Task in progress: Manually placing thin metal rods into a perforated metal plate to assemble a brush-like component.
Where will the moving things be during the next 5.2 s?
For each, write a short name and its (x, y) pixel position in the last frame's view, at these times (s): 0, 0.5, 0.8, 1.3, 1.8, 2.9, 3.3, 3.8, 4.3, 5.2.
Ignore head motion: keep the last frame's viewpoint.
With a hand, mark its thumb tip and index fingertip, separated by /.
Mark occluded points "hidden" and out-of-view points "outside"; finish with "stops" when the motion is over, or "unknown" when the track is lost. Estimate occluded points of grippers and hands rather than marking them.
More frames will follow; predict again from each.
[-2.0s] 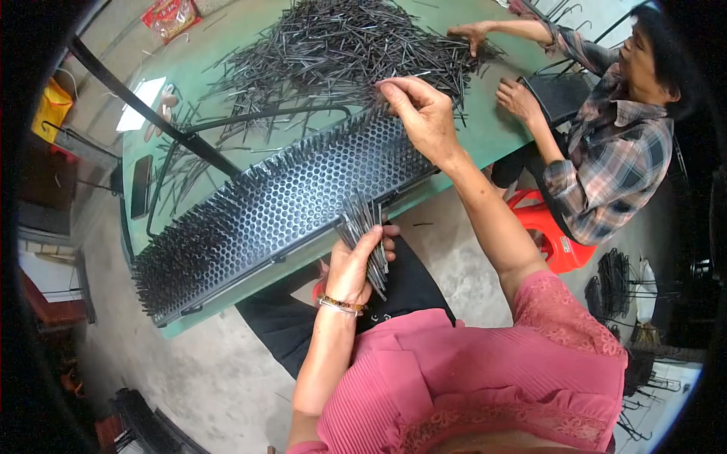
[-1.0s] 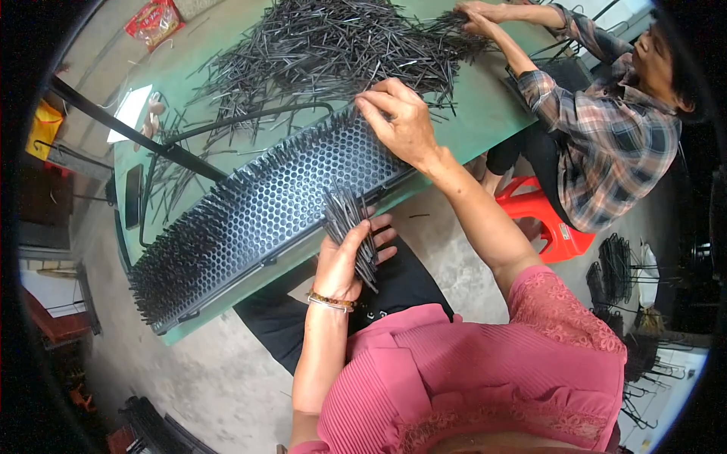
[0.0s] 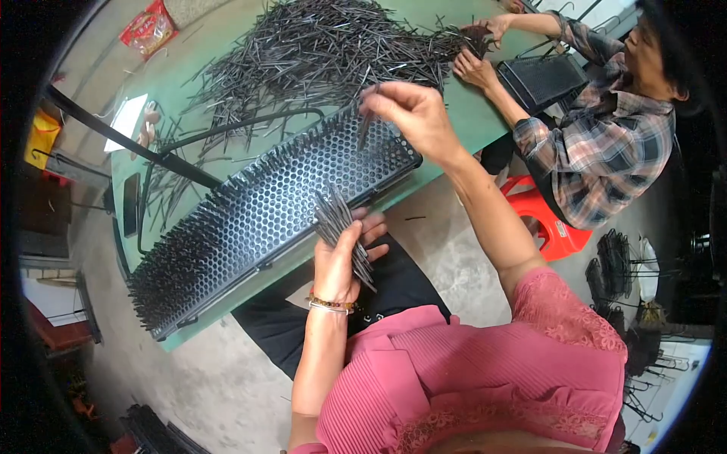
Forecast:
small bunch of thin metal rods: (365, 127) (359, 101) (356, 107) (352, 114) (342, 118) (349, 120) hidden hidden hidden hidden
right hand: (372, 101)/(364, 98) (361, 87)/(356, 80) (363, 94)/(356, 87) (359, 107)/(352, 92) (344, 115)/(335, 98) (352, 113)/(352, 102) (360, 103)/(363, 96) (364, 103)/(363, 97) (362, 106)/(359, 98) (395, 76)/(394, 74)

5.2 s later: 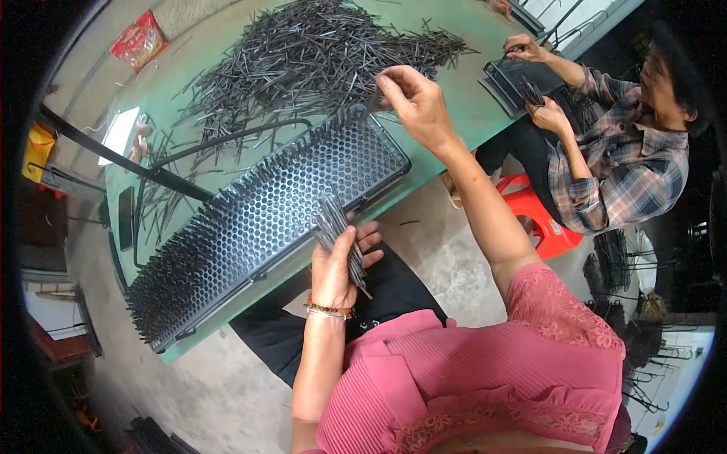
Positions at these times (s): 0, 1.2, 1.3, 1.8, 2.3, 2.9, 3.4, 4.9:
bundle of thin metal rods: (341, 239) (343, 238) (343, 238) (344, 238) (341, 244) (298, 275) (284, 283) (279, 283)
small bunch of thin metal rods: hidden hidden hidden hidden hidden hidden (219, 204) (248, 245)
left hand: (349, 227)/(353, 218) (351, 227)/(356, 217) (350, 226)/(357, 216) (351, 225)/(358, 215) (350, 232)/(355, 224) (300, 266)/(311, 250) (280, 269)/(295, 254) (281, 271)/(286, 253)
right hand: (382, 83)/(381, 81) (359, 109)/(361, 104) (359, 106)/(362, 102) (385, 86)/(380, 80) (362, 105)/(365, 98) (279, 237)/(284, 235) (209, 193)/(205, 176) (227, 229)/(235, 214)

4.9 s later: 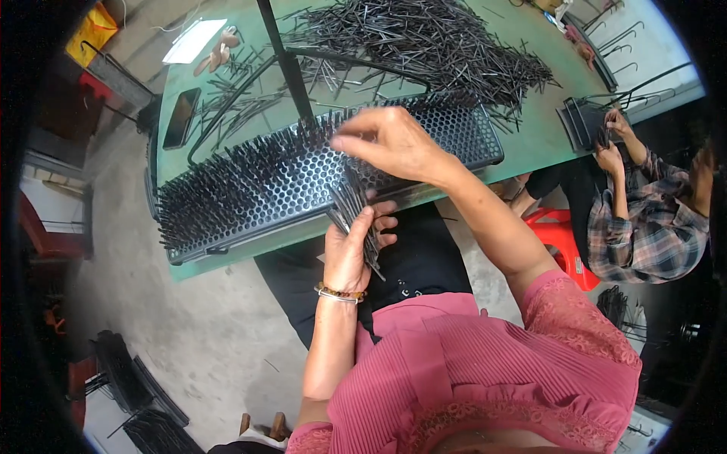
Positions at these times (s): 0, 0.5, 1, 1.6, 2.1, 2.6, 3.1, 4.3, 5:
bundle of thin metal rods: (357, 221) (365, 218) (368, 222) (369, 223) (370, 223) (371, 223) (374, 224) hidden (374, 221)
small bunch of thin metal rods: (349, 170) (365, 180) (352, 114) (350, 114) (344, 118) (344, 120) (340, 127) (341, 131) hidden
left hand: (368, 208)/(372, 195) (373, 206)/(378, 196) (378, 209)/(385, 201) (381, 209)/(389, 202) stops
right hand: (338, 146)/(343, 137) (358, 152)/(356, 152) (349, 90)/(353, 83) (347, 93)/(354, 85) (340, 103)/(342, 89) (339, 109)/(345, 91) (338, 122)/(336, 110) (341, 123)/(337, 110) (347, 128)/(343, 116)

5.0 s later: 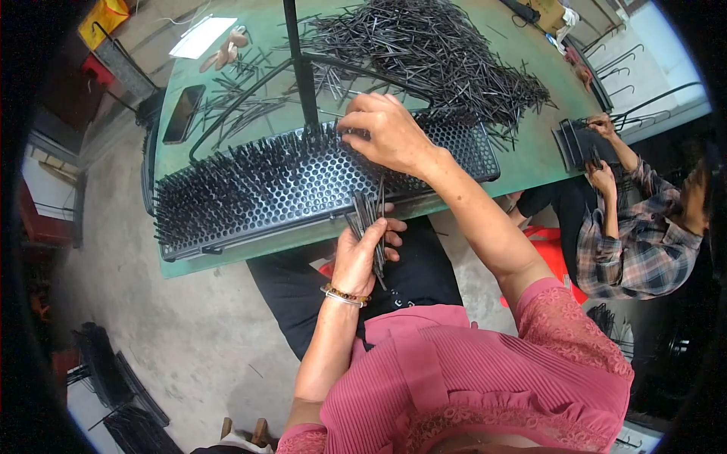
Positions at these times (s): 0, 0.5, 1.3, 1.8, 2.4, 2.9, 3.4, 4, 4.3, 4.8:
small bunch of thin metal rods: hidden hidden hidden hidden hidden hidden (367, 189) (352, 110) (347, 117) hidden
left hand: (382, 218)/(389, 208) (380, 219)/(386, 208) (377, 216)/(390, 208) (383, 217)/(392, 207) (384, 219)/(393, 208) (383, 219)/(391, 206) (369, 207)/(379, 195) (383, 215)/(393, 208) (384, 217)/(393, 206) (377, 214)/(388, 202)
right hand: (350, 137)/(347, 125) (349, 111)/(353, 105) (376, 103)/(378, 95) (364, 117)/(367, 111) (354, 133)/(352, 123) (353, 121)/(352, 114) (358, 170)/(361, 168) (360, 89)/(357, 85) (351, 96)/(349, 91) (354, 119)/(357, 115)

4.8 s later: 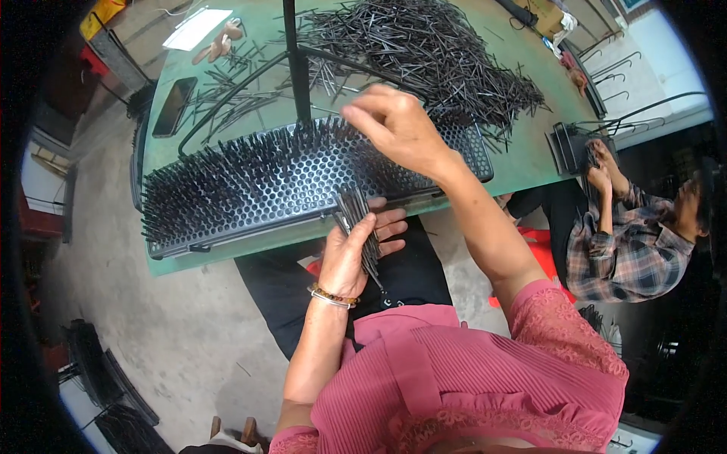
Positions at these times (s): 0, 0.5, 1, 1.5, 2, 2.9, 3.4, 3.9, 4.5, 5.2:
bundle of thin metal rods: (359, 229) (367, 227) (369, 229) (368, 230) (369, 230) (368, 231) (370, 232) (369, 229) (383, 226) (381, 225)
small bunch of thin metal rods: hidden (386, 169) (378, 112) (376, 114) (373, 117) (370, 124) (371, 129) hidden hidden hidden
left hand: (370, 213)/(381, 201) (379, 210)/(391, 200) (383, 213)/(394, 205) (382, 215)/(394, 205) (383, 216)/(394, 206) (383, 219)/(393, 208) (383, 220)/(394, 210) (383, 215)/(392, 206) (400, 214)/(414, 212) (395, 211)/(406, 206)
right hand: (350, 115)/(353, 111) (386, 136)/(383, 139) (385, 95)/(386, 87) (380, 94)/(383, 91) (381, 99)/(383, 90) (376, 114)/(379, 103) (376, 122)/(378, 112) (371, 124)/(370, 113) (383, 198)/(383, 201) (423, 97)/(421, 94)

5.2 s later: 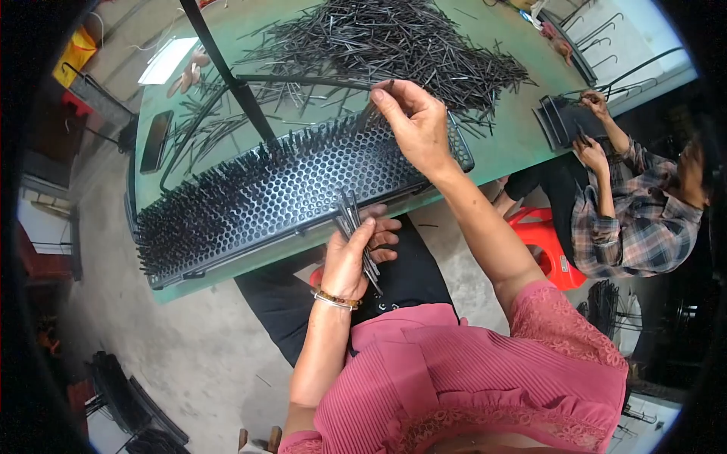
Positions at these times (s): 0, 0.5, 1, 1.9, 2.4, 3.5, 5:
small bunch of thin metal rods: (369, 110) (356, 121) (365, 118) (358, 119) (344, 131) (350, 133) hidden
right hand: (377, 96)/(376, 93) (364, 107)/(363, 99) (373, 104)/(376, 98) (366, 101)/(368, 94) (349, 123)/(351, 114) (359, 123)/(360, 114) (361, 112)/(366, 82)

